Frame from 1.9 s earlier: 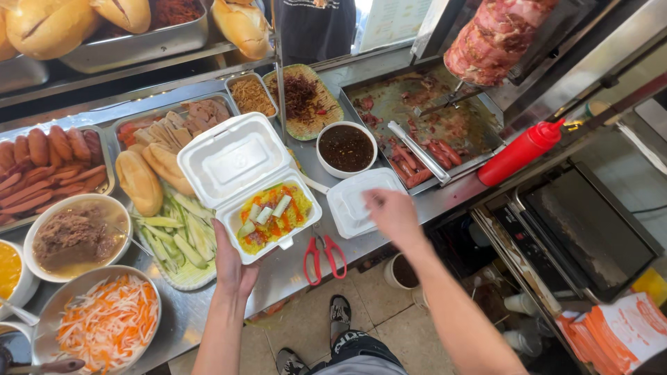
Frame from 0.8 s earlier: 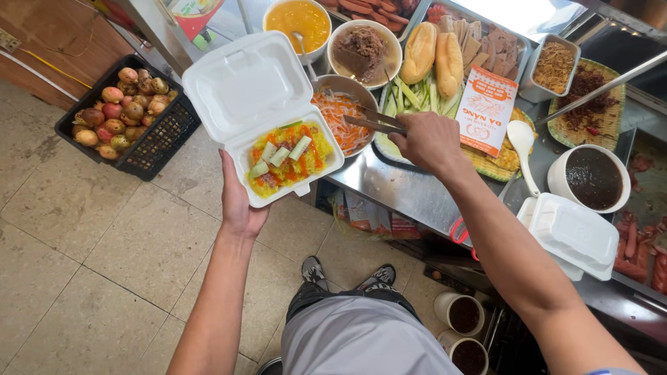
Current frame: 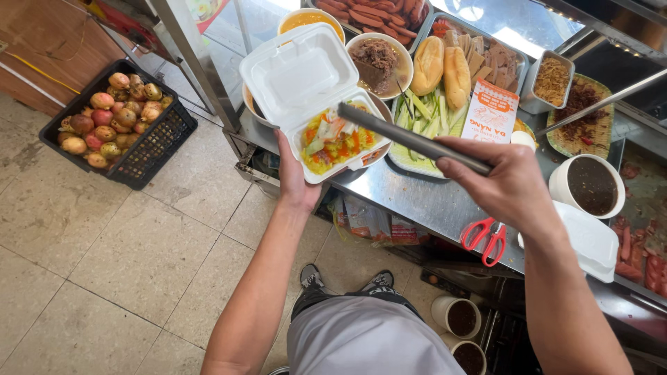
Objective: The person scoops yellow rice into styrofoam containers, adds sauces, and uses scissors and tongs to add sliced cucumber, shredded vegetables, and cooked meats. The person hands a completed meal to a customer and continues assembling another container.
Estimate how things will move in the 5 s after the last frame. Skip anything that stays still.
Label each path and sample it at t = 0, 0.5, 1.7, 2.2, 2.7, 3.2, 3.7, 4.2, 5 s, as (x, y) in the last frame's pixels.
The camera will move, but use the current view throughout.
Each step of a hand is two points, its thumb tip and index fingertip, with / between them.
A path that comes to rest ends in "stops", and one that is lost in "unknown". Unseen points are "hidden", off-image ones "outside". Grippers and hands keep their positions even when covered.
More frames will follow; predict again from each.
styrofoam clamshell box with yellow rice: (316, 104) (417, 81) (455, 28) (446, 21) (363, 14) (345, 10) (340, 8) (346, 12) (367, 18)
metal tongs: (415, 140) (536, 127) (519, 72) (504, 73) (448, 20) outside outside outside outside
bunch of shredded carrot and radish: (331, 125) (437, 112) (466, 55) (428, 50) (385, 44) (367, 39) (363, 38) (368, 41) (387, 48)
pale half-round slice of pork roll: hidden hidden (517, 39) (463, 43) (361, 51) (344, 48) (339, 46) (344, 49) (361, 55)
left hand: (275, 134)/(306, 116) (348, 111)/(375, 100) (382, 69)/(402, 62) (374, 59)/(397, 54) (298, 70)/(318, 60) (287, 71)/(309, 61) (282, 71)/(306, 62) (286, 72)/(310, 63) (303, 75)/(327, 67)
right hand: (448, 164)/(447, 140) (540, 169)/(551, 143) (514, 95)/(521, 80) (524, 99)/(518, 82) (452, 45)/(453, 28) (424, 8)/outside (431, 7)/(437, 4) (425, 8)/outside (431, 9)/outside

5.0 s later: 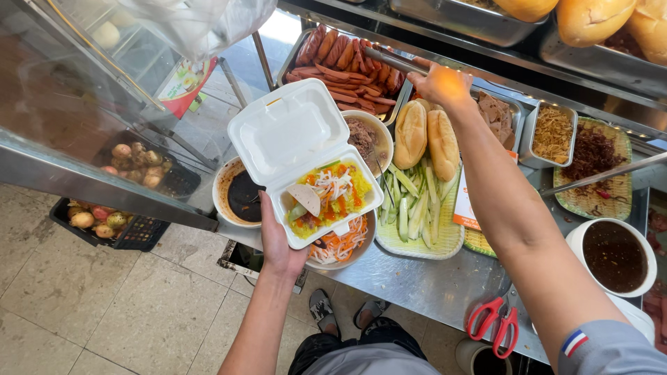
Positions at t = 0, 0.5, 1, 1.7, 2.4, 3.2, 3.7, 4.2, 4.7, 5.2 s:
styrofoam clamshell box with yellow rice: (305, 162) (346, 177) (475, 267) (504, 292) (504, 292) (504, 292) (504, 292) (504, 292) (504, 292) (486, 270)
metal tongs: (401, 63) (416, 85) (589, 271) (531, 314) (522, 221) stops
red-handled scissors: (497, 317) (497, 317) (497, 317) (497, 317) (497, 310) (512, 348) (467, 332) (463, 328) (512, 295) (516, 273)
bunch of shredded carrot and radish: (335, 184) (373, 206) (484, 298) (505, 325) (505, 325) (505, 325) hidden hidden hidden hidden
pale half-round slice of pork roll: (305, 199) (343, 213) (461, 292) (483, 315) (483, 315) (483, 315) (483, 315) (483, 315) (483, 315) (467, 289)
strip of red sausage: (365, 50) (385, 62) (538, 217) (473, 288) (454, 255) (479, 254) (469, 277) (470, 274) (469, 276) (469, 265)
left hand: (262, 193)/(292, 172) (295, 195)/(323, 177) (414, 255)/(428, 257) (449, 274)/(436, 259) (443, 258)/(434, 249) (464, 252)/(459, 241) (457, 268)/(454, 264) (460, 269)/(459, 265) (436, 266)/(416, 249) (419, 247)/(419, 247)
right hand: (405, 77)/(416, 58) (426, 105)/(433, 87) (613, 313)/(622, 288) (564, 347)/(559, 319) (522, 287)/(533, 275) outside/(512, 357) (490, 347)/(458, 341) (487, 345)/(453, 341) (504, 307)/(515, 299) (513, 284)/(506, 271)

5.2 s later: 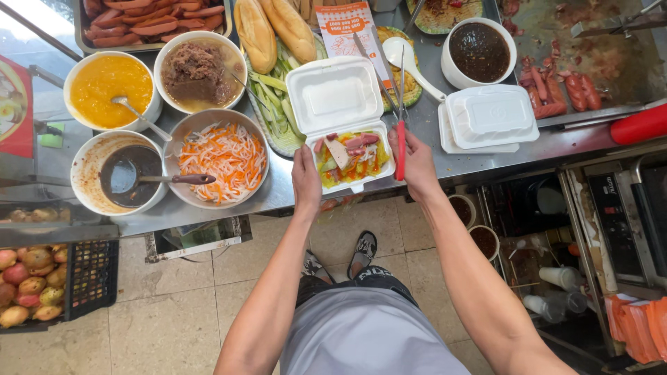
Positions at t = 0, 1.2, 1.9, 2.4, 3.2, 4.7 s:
styrofoam clamshell box with yellow rice: (341, 126) (363, 73) outside outside outside (170, 67)
metal tongs: (379, 75) (400, 89) (557, 54) (647, 51) (563, 27) (350, 2)
red-handled scissors: (401, 127) (356, 142) stops
pale half-round slice of pork roll: (337, 153) (349, 108) (609, 32) (571, 26) (582, 16) (185, 117)
strip of red sausage: (360, 142) (359, 104) (521, 64) (515, 51) (520, 45) hidden
pieces of grilled meat: hidden hidden (530, 30) (576, 12) (517, 57) (246, 111)
left hand: (305, 149)/(312, 151) (286, 101)/(326, 94) (465, 55)/(490, 55) (468, 44)/(486, 49) (470, 42)/(490, 48) (178, 138)/(214, 105)
right hand: (391, 134)/(389, 129) (409, 100)/(418, 102) (562, 78)/(574, 59) (661, 76)/(664, 51) (571, 45)/(578, 27) (387, 31)/outside

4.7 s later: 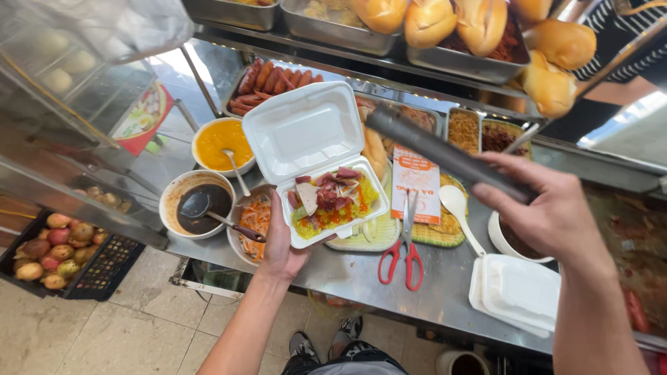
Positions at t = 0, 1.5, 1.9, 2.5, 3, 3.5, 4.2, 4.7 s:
styrofoam clamshell box with yellow rice: (316, 164) (251, 108) (256, 108) (273, 119) (324, 150) (375, 161) (402, 149) (411, 150)
metal tongs: (450, 156) hidden outside (329, 52) (372, 179) (496, 200) (497, 137) (503, 129)
pale half-round slice of pork roll: (307, 197) (239, 142) (244, 143) (261, 154) (311, 179) (361, 195) (389, 181) (399, 175)
pieces of grilled meat: (331, 191) (263, 140) (268, 141) (285, 154) hidden hidden hidden hidden
clump of pale shredded meat: hidden hidden outside (319, 74) (324, 174) (387, 198) (416, 183) (424, 177)
left hand: (273, 192)/(310, 177) (204, 128)/(244, 118) (209, 130)/(247, 120) (230, 141)/(267, 133) (279, 165)/(319, 161) (331, 181)/(365, 176) (363, 168)/(393, 164) (375, 163)/(403, 162)

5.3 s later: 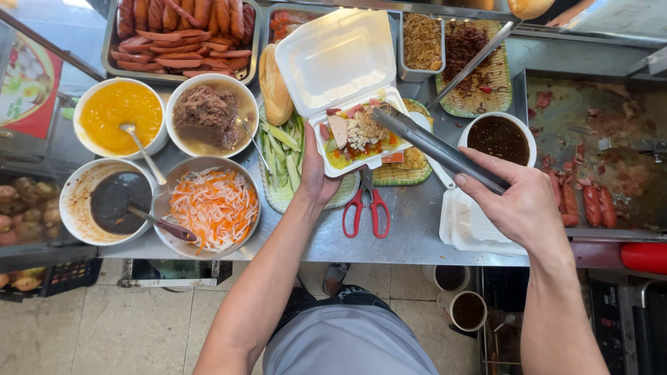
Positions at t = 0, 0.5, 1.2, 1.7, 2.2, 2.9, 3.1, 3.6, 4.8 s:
styrofoam clamshell box with yellow rice: (344, 94) (289, 112) (51, 269) (38, 309) (51, 296) (39, 283) (32, 278) outside (32, 287)
metal tongs: (443, 151) (418, 122) (312, 164) (317, 160) stops
metal ladle with brown handle: (152, 220) (152, 220) (153, 196) (154, 176) (135, 153) (130, 190) (138, 226) (79, 209) (135, 183)
pale half-round slice of pork roll: (338, 130) (287, 155) (90, 315) (83, 344) (98, 321) (82, 296) (74, 307) (50, 341) (89, 322)
strip of red sausage: hidden (329, 119) (121, 246) (92, 280) (96, 264) hidden hidden hidden (90, 253)
clump of pale shredded meat: (363, 131) (319, 147) (128, 283) (110, 309) (115, 286) (100, 266) (91, 274) (63, 300) (111, 283)
pinch of fried shallots: (370, 119) (317, 140) (125, 278) (105, 306) (111, 285) (89, 262) (80, 271) (52, 297) (105, 283)
left hand: (306, 124)/(341, 112) (249, 153)/(284, 132) (34, 340)/(73, 279) outside/(57, 320) (57, 365)/(73, 307) (43, 355)/(60, 293) (32, 356)/(55, 293) outside/(12, 336) outside/(62, 305)
right hand: (453, 180)/(460, 152) (434, 171)/(441, 138) (315, 193)/(317, 170) (148, 193)/(151, 177) (148, 152)/(146, 143) (168, 153)/(168, 151) (178, 190)/(180, 189) (192, 169)/(195, 157) (154, 183)/(149, 171)

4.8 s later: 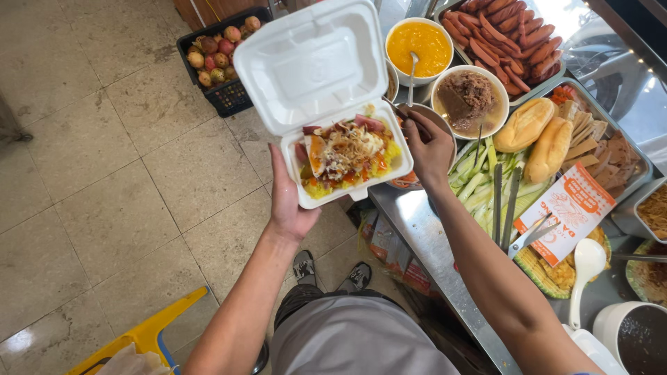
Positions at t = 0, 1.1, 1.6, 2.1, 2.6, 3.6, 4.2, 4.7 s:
styrofoam clamshell box with yellow rice: (325, 106) outside outside outside outside outside hidden hidden
metal ladle with brown handle: (401, 111) (335, 120) stops
empty white styrofoam clamshell box: (594, 352) (594, 352) (594, 352) (594, 352) (594, 352) (594, 352) (594, 352) outside
left hand: (274, 149)/(310, 130) (554, 330)/(576, 357) outside outside outside outside outside outside
right hand: (409, 123)/(410, 113) outside outside unknown

